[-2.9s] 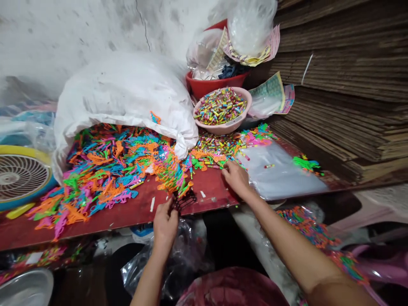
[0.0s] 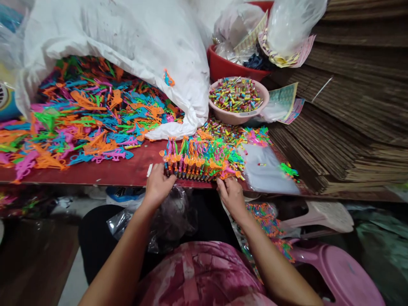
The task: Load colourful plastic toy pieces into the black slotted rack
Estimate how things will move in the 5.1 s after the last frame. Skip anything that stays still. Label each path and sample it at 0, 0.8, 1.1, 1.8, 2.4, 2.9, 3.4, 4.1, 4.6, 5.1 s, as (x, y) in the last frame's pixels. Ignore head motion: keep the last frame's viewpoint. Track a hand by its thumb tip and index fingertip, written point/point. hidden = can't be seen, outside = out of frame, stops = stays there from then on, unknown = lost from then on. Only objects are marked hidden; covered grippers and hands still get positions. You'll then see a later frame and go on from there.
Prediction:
black slotted rack with colourful toys: (196, 162) (193, 162) (193, 162) (193, 163) (192, 160) (190, 158) (178, 151) (176, 152) (179, 151) (175, 154)
bunch of green toy pieces: (235, 157) (235, 157) (235, 157) (235, 157) (235, 157) (235, 157) (235, 157) (224, 154) (222, 156) (221, 164)
left hand: (172, 175)/(169, 174) (172, 175)/(170, 173) (172, 175)/(168, 175) (172, 175)/(169, 174) (170, 176)/(169, 173) (169, 171)/(163, 169) (157, 160)/(153, 159) (163, 171)/(161, 169) (202, 183)/(200, 175) (188, 185)/(185, 186)
right hand: (219, 180)/(219, 188) (215, 179)/(219, 185) (214, 179)/(217, 184) (214, 180)/(215, 184) (213, 181)/(217, 188) (211, 184)/(210, 179) (235, 165)/(232, 163) (232, 156)/(228, 154) (224, 160)/(219, 158) (212, 160)/(209, 161)

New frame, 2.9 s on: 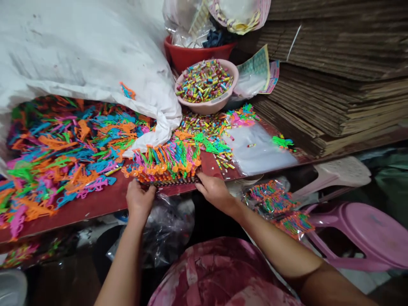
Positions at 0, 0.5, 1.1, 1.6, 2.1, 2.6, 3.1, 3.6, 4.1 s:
black slotted rack with colourful toys: (167, 166) (157, 162) (155, 163) (156, 162) (152, 167) (142, 171) (141, 169) (154, 164) (161, 163)
bunch of green toy pieces: (217, 146) (217, 146) (206, 148) (203, 152) (204, 161) (205, 171) (195, 177) (188, 179) (176, 185)
left hand: (152, 185)/(146, 184) (139, 177)/(136, 177) (146, 187)/(145, 185) (188, 186)/(185, 178) (172, 193)/(171, 195) (155, 203)/(155, 203) (152, 196)/(140, 192) (149, 190)/(149, 182) (149, 194)/(149, 185)
right hand: (197, 184)/(195, 180) (218, 157)/(215, 155) (214, 148)/(211, 147) (206, 155)/(202, 154) (193, 160)/(192, 161) (194, 166)/(194, 169) (192, 164)/(193, 168) (180, 186)/(179, 183) (172, 189)/(170, 183)

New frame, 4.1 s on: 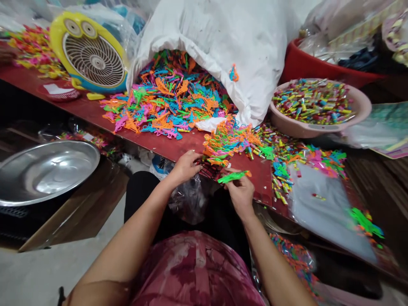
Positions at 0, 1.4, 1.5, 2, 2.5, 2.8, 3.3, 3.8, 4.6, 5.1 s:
black slotted rack with colourful toys: (224, 150) (226, 148) (226, 146) (224, 143) (227, 140) (228, 138) (231, 138) (221, 141) (235, 152) (251, 157)
bunch of green toy pieces: (232, 177) (223, 170) (219, 167) (217, 163) (222, 159) (222, 158) (224, 157) (211, 155) (238, 174) hidden
bunch of pink and blue toy pieces: (247, 143) (247, 143) (247, 143) (247, 143) (247, 143) (247, 143) (247, 143) (247, 143) (276, 155) (303, 165)
left hand: (201, 166)/(205, 159) (199, 166)/(204, 163) (199, 165)/(205, 162) (225, 173)/(218, 155) (226, 159)/(228, 151) (230, 157)/(230, 151) (228, 158)/(228, 145) (196, 157)/(195, 154) (221, 175)/(217, 181) (249, 193)/(250, 188)
right hand: (226, 177)/(225, 171) (217, 172)/(218, 177) (216, 172)/(218, 175) (220, 169)/(218, 175) (217, 170)/(215, 173) (216, 167)/(215, 170) (217, 168)/(218, 167) (216, 168)/(218, 167) (254, 158)/(251, 157) (284, 179)/(291, 182)

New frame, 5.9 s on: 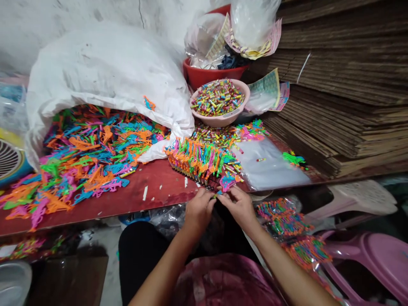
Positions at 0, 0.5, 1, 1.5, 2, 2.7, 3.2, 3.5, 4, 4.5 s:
black slotted rack with colourful toys: (202, 166) (198, 164) (195, 164) (196, 163) (195, 163) (194, 161) (195, 159) stops
bunch of pink and blue toy pieces: (227, 182) (223, 178) (218, 178) (216, 180) (213, 181) (212, 178) (208, 182) (208, 181) (209, 178) (210, 173)
left hand: (214, 200)/(217, 197) (202, 195)/(205, 192) (202, 194)/(207, 190) (201, 194)/(206, 192) (200, 194)/(207, 192) (211, 187)/(210, 185) (210, 187)/(207, 196) (211, 183)/(207, 194) (215, 180)/(210, 189) (216, 178)/(210, 184)
right hand: (219, 196)/(219, 195) (215, 186)/(217, 191) (211, 186)/(212, 190) (211, 187)/(213, 191) (209, 189)/(210, 191) (211, 188)/(209, 192) (209, 188)/(206, 188) (211, 186)/(207, 184) (210, 182)/(209, 186) (209, 182)/(208, 183)

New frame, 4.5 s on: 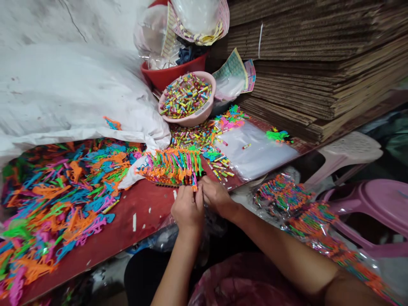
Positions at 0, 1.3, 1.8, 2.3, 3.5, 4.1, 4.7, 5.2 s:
left hand: (200, 186)/(196, 194) (187, 186)/(186, 168) (192, 178)/(191, 173) (193, 177)/(192, 171) (193, 187)/(194, 184) (192, 189)/(192, 186) (193, 187)/(196, 186) (188, 190)/(189, 194)

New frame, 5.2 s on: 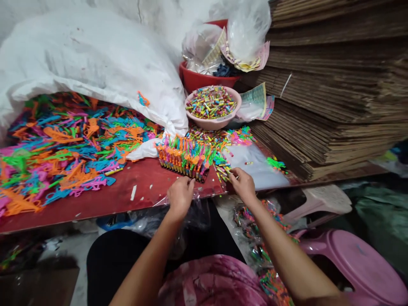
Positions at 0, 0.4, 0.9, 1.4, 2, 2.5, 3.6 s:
bunch of blue and green toy pieces: (219, 159) (219, 159) (219, 159) (220, 156) (230, 164) (244, 152) (253, 157)
left hand: (193, 180)/(191, 184) (189, 185)/(188, 189) (190, 185)/(187, 189) (190, 186)/(187, 188) (219, 186)/(219, 191) (219, 187)/(216, 179) (163, 201)/(157, 203)
right hand: (229, 175)/(227, 173) (231, 176)/(230, 176) (227, 160)/(224, 158) (226, 162)/(223, 157) (235, 167)/(231, 165) (244, 161)/(242, 154) (227, 147)/(230, 148)

